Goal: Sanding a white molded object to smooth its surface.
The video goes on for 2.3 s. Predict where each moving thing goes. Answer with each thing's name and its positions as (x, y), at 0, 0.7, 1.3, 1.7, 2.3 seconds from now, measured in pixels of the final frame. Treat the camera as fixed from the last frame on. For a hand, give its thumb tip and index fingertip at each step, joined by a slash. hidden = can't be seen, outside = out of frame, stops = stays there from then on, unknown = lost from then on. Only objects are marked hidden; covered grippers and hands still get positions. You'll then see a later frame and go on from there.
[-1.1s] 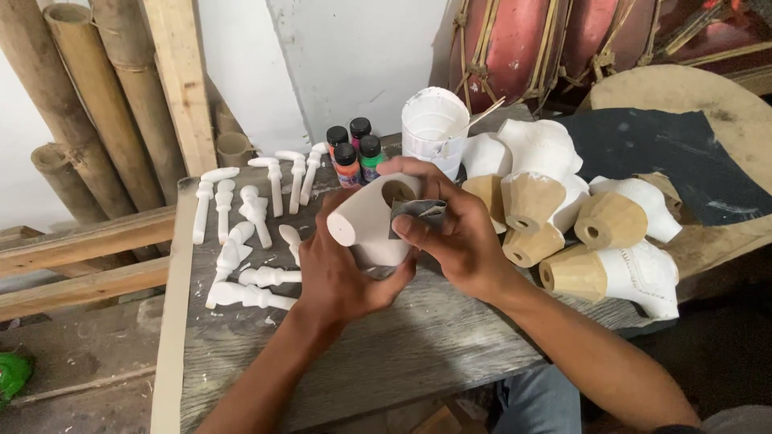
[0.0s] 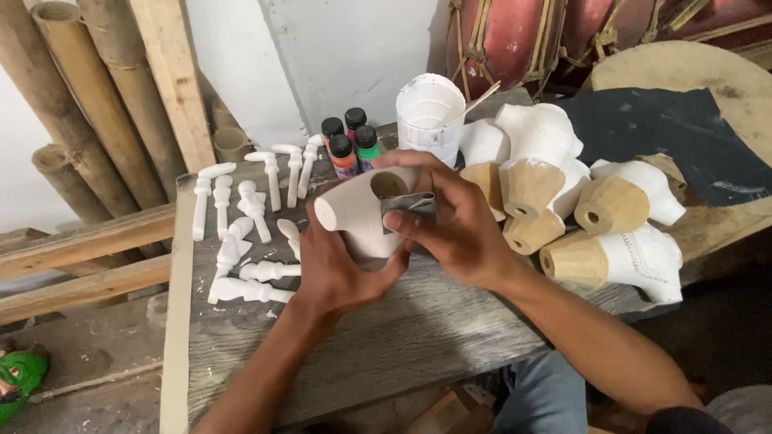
folded gray sandpaper piece: (410, 210) (420, 199) (424, 189) (415, 194) (431, 190)
left hand: (404, 246)/(340, 186) (388, 230)/(332, 180) (354, 202)/(338, 171) (393, 205)/(348, 173) (410, 254)/(364, 211)
right hand: (387, 219)/(381, 169) (402, 199)/(413, 204) (395, 185)/(403, 190) (383, 195)/(403, 203) (406, 196)/(394, 172)

